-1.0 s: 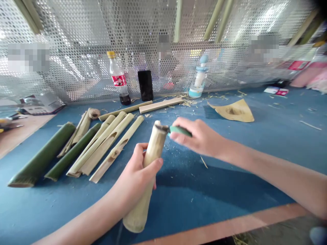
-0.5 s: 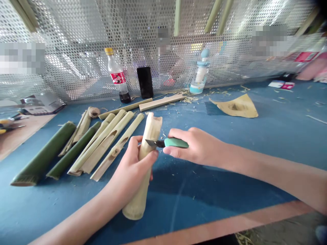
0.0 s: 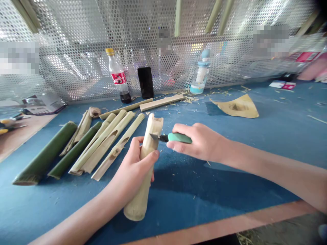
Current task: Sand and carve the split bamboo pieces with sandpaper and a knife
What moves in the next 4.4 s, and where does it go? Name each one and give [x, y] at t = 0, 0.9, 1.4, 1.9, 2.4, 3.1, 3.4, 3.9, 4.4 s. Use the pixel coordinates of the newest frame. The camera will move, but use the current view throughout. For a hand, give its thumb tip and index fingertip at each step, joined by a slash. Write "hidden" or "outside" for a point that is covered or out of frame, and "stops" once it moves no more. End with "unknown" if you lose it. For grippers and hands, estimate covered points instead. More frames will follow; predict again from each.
pale peeled bamboo tube: [145, 169] [149, 175] [149, 173] [149, 171] [146, 168] stops
green-handled utility knife: [173, 137] [178, 131] [183, 117] [172, 144] [181, 127] [180, 121] [172, 141] [170, 143] [186, 115]
left hand: [161, 151]/[152, 148] [166, 154]/[157, 154] [164, 154]/[156, 154] [160, 149]/[156, 152] [160, 147]/[157, 149] [159, 147]/[155, 148] [157, 147]/[154, 147] [159, 147]/[155, 146] [159, 149]/[155, 151]
right hand: [167, 148]/[177, 143] [172, 140]/[185, 136] [177, 124]/[185, 124] [167, 151]/[168, 144] [179, 135]/[179, 127] [178, 127]/[185, 129] [171, 144]/[181, 144] [167, 153]/[179, 150] [183, 121]/[195, 126]

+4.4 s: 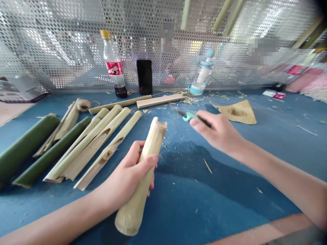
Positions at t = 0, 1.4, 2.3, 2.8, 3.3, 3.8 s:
pale peeled bamboo tube: [143, 177] [140, 186] [150, 205] [140, 197] [145, 198] [148, 196]
green-handled utility knife: [191, 117] [191, 117] [197, 108] [174, 152] [181, 148] [190, 131]
left hand: [160, 156]/[154, 156] [160, 159]/[153, 169] [169, 175]/[161, 182] [159, 160]/[153, 169] [163, 164]/[157, 172] [167, 170]/[156, 173]
right hand: [188, 124]/[199, 130] [187, 123]/[199, 130] [190, 113]/[204, 121] [169, 163]/[186, 157] [178, 159]/[197, 156] [191, 133]/[207, 141]

